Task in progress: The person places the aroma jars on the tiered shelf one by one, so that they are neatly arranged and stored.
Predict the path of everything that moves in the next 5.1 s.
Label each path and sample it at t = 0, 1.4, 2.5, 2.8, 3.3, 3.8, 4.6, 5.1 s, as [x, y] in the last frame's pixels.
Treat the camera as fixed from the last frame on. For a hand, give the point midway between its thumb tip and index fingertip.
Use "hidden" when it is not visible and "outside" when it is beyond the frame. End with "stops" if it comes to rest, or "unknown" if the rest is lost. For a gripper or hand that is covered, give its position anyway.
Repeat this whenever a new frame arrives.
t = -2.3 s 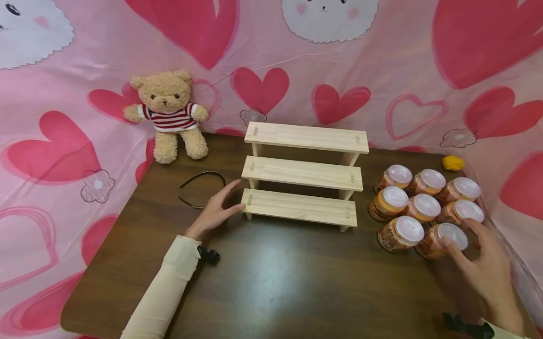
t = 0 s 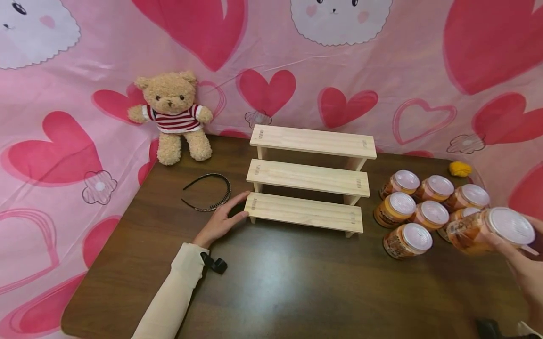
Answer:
orange aroma jar with white lid: [490, 231] [399, 151] [328, 125] [314, 123] [296, 119] [287, 120] stops
right hand: [502, 223] [411, 138] [331, 110] [315, 108] [294, 102] [286, 105] [309, 109] [357, 128]

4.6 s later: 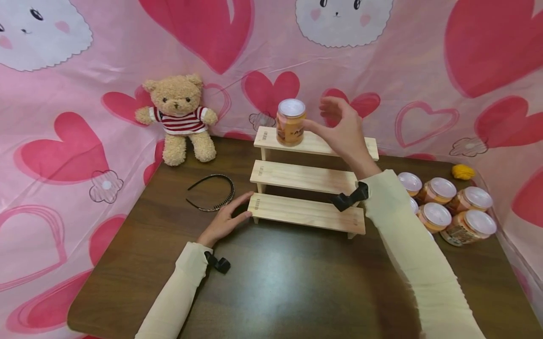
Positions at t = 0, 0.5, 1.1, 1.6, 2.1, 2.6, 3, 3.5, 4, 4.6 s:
orange aroma jar with white lid: [403, 239] [403, 239] [403, 239] [403, 239] [403, 239] [408, 239] [409, 239] [408, 239] [409, 234] [410, 217]
right hand: [312, 108] [360, 126] [419, 169] [429, 213] [424, 230] [421, 237] [418, 240] [420, 240] [423, 236] [431, 218]

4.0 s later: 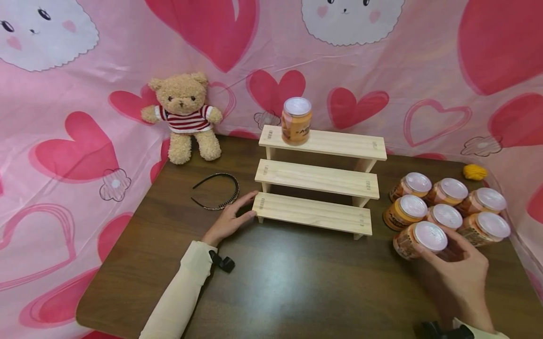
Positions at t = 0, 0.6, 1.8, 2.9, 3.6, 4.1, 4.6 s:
orange aroma jar with white lid: [419, 241] [425, 224] [402, 161] [360, 128] [341, 124] [332, 124] [332, 125]
right hand: [432, 238] [441, 220] [414, 148] [365, 113] [344, 109] [334, 110] [344, 106]

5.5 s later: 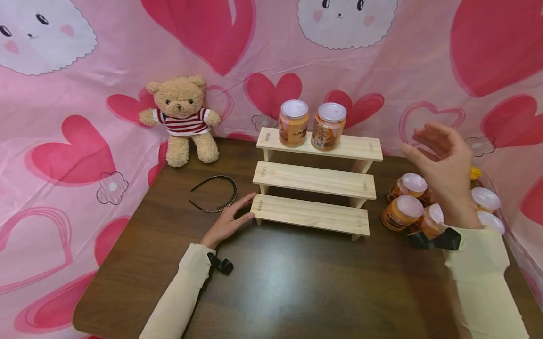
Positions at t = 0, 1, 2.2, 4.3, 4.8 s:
orange aroma jar with white lid: [489, 224] [489, 224] [476, 232] [501, 212] [496, 190]
right hand: [416, 135] [501, 189] [488, 224] [514, 201] [512, 178]

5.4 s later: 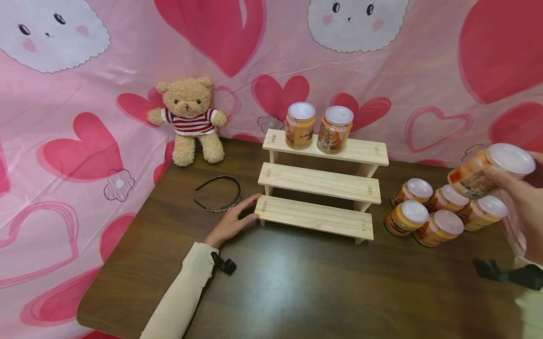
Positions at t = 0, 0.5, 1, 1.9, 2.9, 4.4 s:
orange aroma jar with white lid: [490, 171] [458, 152] [427, 138] [382, 131] [372, 134] [373, 134]
right hand: [502, 161] [471, 139] [439, 125] [389, 117] [379, 120] [450, 157]

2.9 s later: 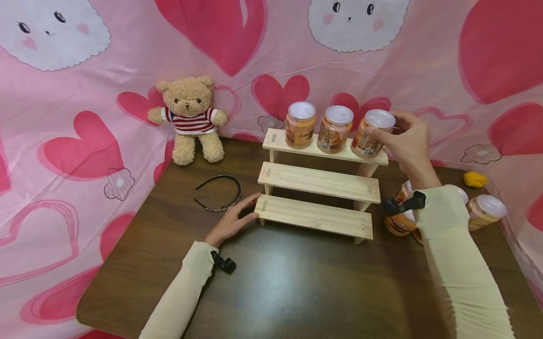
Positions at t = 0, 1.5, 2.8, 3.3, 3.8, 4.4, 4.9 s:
orange aroma jar with white lid: [419, 235] [419, 235] [419, 235] [439, 227] [441, 227] [440, 226] [452, 224]
right hand: [379, 119] [449, 157] [458, 222] [451, 226] [449, 225] [449, 226] [464, 222]

